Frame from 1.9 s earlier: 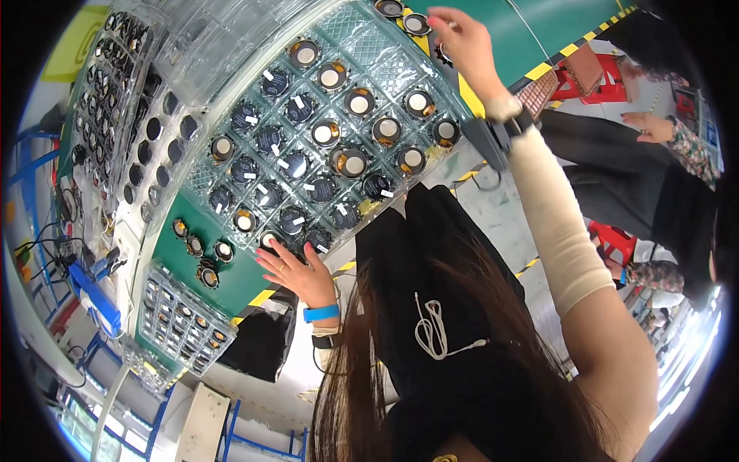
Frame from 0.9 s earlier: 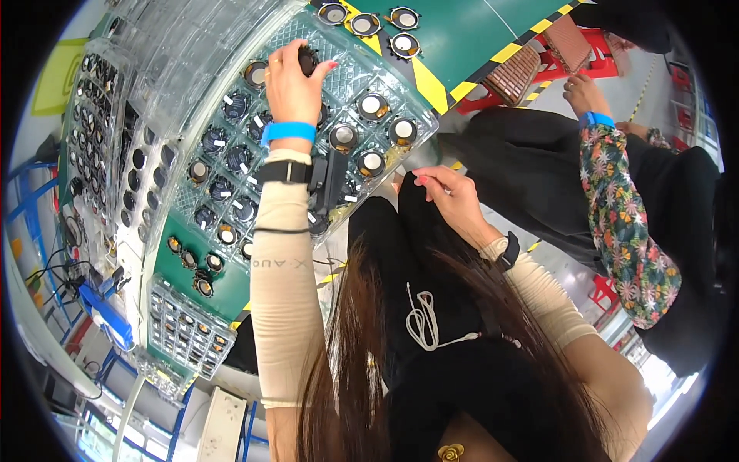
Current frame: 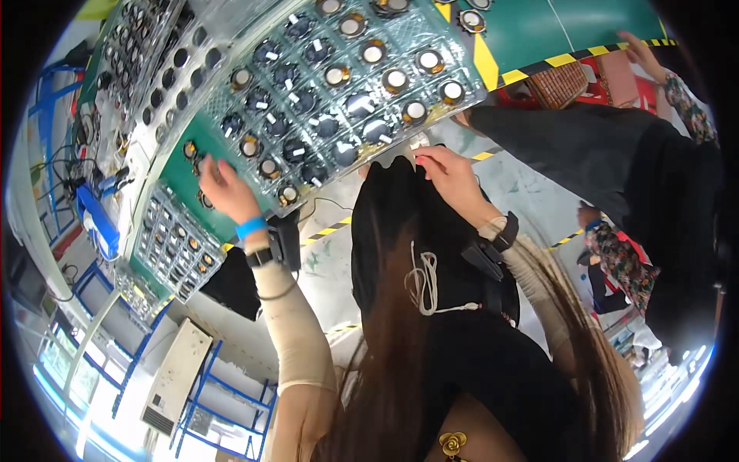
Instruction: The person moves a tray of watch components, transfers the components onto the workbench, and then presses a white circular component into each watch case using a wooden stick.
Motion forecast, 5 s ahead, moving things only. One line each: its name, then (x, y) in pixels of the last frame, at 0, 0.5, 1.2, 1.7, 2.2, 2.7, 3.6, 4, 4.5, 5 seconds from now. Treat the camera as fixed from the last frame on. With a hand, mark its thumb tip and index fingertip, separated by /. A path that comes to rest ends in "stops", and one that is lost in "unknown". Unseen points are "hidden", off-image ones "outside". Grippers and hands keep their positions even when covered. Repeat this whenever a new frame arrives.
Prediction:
round black watch case: (326, 125) (326, 125) (326, 125) (326, 125) (320, 132) (311, 134) stops
round black watch case: (207, 198) (207, 198) (207, 198) (207, 198) (207, 198) (207, 198) (204, 199) (194, 216) (248, 180) (248, 172)
left hand: (225, 158)/(211, 154) (268, 216)/(259, 207) (257, 191)/(251, 180) (274, 175)/(262, 163) (279, 173)/(265, 163) (269, 171)/(263, 157) (207, 199)/(189, 197) (198, 208)/(183, 211) (258, 187)/(236, 171) (198, 204)/(176, 203)
right hand: (420, 160)/(415, 153) (290, 195)/(282, 178) (297, 201)/(296, 191) (308, 178)/(300, 168) (296, 148)/(296, 131) (315, 176)/(311, 161) (337, 209)/(324, 201) (337, 215)/(327, 209) (324, 211)/(313, 205) (324, 219)/(316, 212)

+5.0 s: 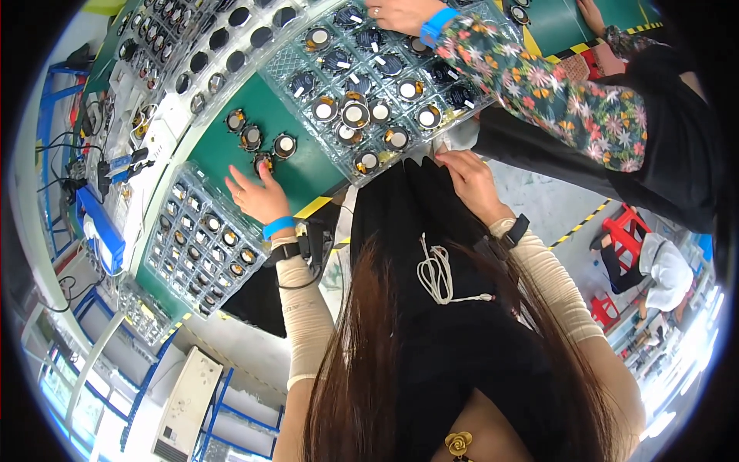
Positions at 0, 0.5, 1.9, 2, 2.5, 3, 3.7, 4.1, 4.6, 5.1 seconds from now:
round black watch case: (354, 114) (348, 116) (441, 198) (442, 201) hidden hidden (412, 168) (439, 178) (448, 191) (424, 195)
round black watch case: (264, 163) (264, 163) (264, 163) (264, 163) (264, 163) (264, 163) (264, 163) (264, 163) (286, 155) (289, 165)
round black watch case: (251, 137) (251, 137) (250, 145) (255, 146) (331, 160) (325, 158) (346, 153) (399, 173) (401, 190) (384, 204)
left hand: (267, 163)/(236, 160) (321, 148)/(318, 135) (260, 152)/(230, 153) (264, 155)/(233, 154) (334, 177)/(301, 157) (340, 166)/(305, 152) (357, 167)/(317, 144) (279, 167)/(237, 164) (290, 155)/(258, 148) (300, 168)/(264, 155)
right hand: (447, 164)/(440, 156) (353, 131)/(351, 115) (411, 175)/(401, 184) (400, 185)/(391, 191) (324, 159)/(335, 157) (377, 132)/(374, 133) (368, 130)/(359, 145) (397, 168)/(402, 170) (399, 170)/(407, 182) (357, 178)/(357, 191)

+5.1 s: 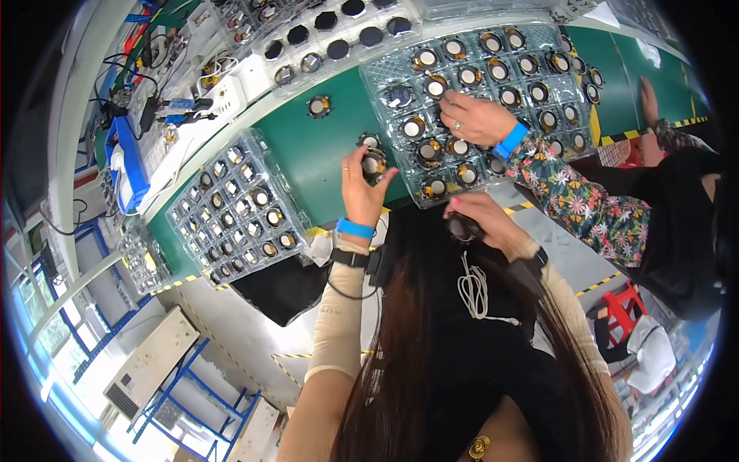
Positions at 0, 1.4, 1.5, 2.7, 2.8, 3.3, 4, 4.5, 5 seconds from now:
round black watch case: (464, 226) hidden hidden (448, 237) (448, 237) (448, 237) (448, 237) (448, 237) (447, 225)
round black watch case: (373, 165) (326, 182) (326, 181) (341, 143) (334, 132) (376, 62) (381, 71) stops
round black watch case: (461, 226) (367, 183) (367, 183) hidden hidden hidden hidden hidden hidden
round black watch case: (369, 143) (360, 153) (359, 153) (364, 146) (351, 133) hidden hidden hidden hidden
round black watch case: (319, 106) (319, 106) (319, 106) (319, 106) (319, 106) (319, 106) (319, 106) (315, 108) (460, 96)
left hand: (391, 172)/(364, 148) (345, 188)/(316, 169) (346, 186)/(317, 168) (354, 144)/(337, 126) (344, 131)/(333, 124) (401, 64)/(377, 44) (420, 100)/(402, 74) (333, 100)/(316, 88) (496, 119)/(484, 73)
right hand: (449, 198)/(444, 209) (362, 163)/(377, 172) (362, 161)/(377, 170) (442, 231)/(441, 226) (453, 227)/(451, 222) (488, 223)/(485, 218) (494, 220)/(490, 215) (484, 221)/(478, 220) (499, 215)/(491, 216)

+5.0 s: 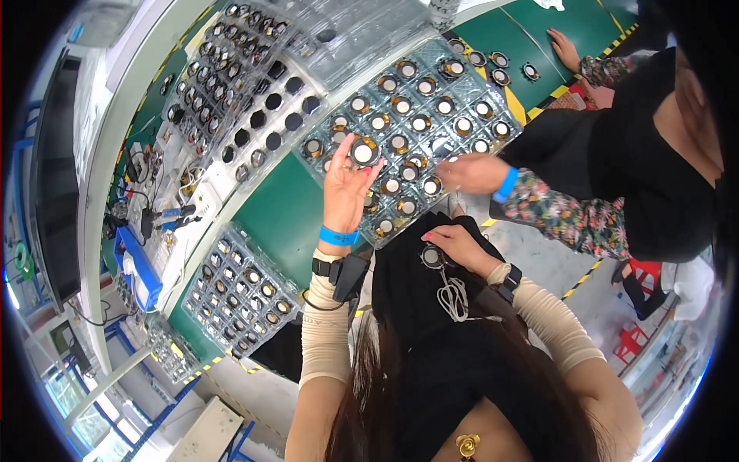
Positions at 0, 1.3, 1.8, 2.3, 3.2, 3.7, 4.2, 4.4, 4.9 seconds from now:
round black watch case: (432, 255) (385, 248) (384, 225) (383, 201) (405, 191) (395, 216) (375, 247) (358, 255) (310, 233)
round black watch case: (364, 151) hidden (370, 237) (372, 247) (362, 254) (356, 260) (363, 272) (350, 276) (292, 247)
left hand: (368, 168)/(351, 135) (407, 246)/(425, 231) (361, 259)/(383, 253) (343, 254)/(369, 237) (328, 275)/(352, 257) (324, 287)/(343, 268) (338, 279)/(349, 268) (334, 280)/(337, 269) (282, 244)/(286, 243)
right hand: (428, 236)/(425, 239) (418, 258)/(411, 241) (381, 302)/(369, 286) (377, 253)/(375, 243) (386, 245)/(377, 245) (367, 283)/(359, 267) (368, 299)/(361, 282) (395, 276)/(391, 260) (432, 267)/(431, 257)

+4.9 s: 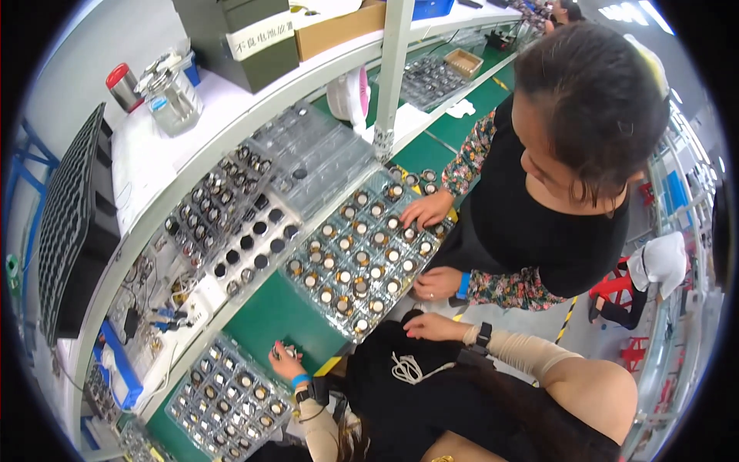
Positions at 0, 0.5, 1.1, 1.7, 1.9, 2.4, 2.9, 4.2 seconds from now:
round black watch case: (290, 351) (288, 341) (287, 342) (287, 348) (286, 342) (286, 350) (320, 316) (392, 188)
round black watch case: (281, 352) (281, 344) (281, 345) (282, 351) (281, 345) (280, 352) (305, 306) (389, 175)
left hand: (277, 341)/(280, 342) (276, 333)/(274, 333) (278, 334)/(277, 335) (278, 342)/(275, 342) (279, 334)/(276, 335) (277, 342)/(275, 344) (304, 302)/(302, 301) (440, 220)/(440, 206)
right hand: (407, 333)/(404, 329) (411, 323)/(410, 319) (397, 338)/(395, 332) (314, 330)/(316, 323) (314, 301)/(317, 295) (334, 309)/(336, 304) (450, 336)/(455, 333) (478, 244)/(481, 241)

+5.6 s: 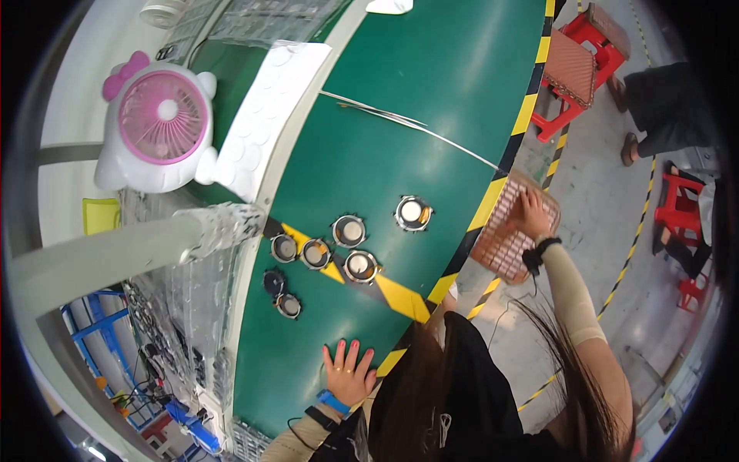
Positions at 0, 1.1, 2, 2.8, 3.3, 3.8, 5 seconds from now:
wooden stick: hidden hidden hidden hidden (346, 79) (405, 136) (405, 136)
left hand: (372, 371)/(369, 351) (350, 414)/(341, 394) unknown

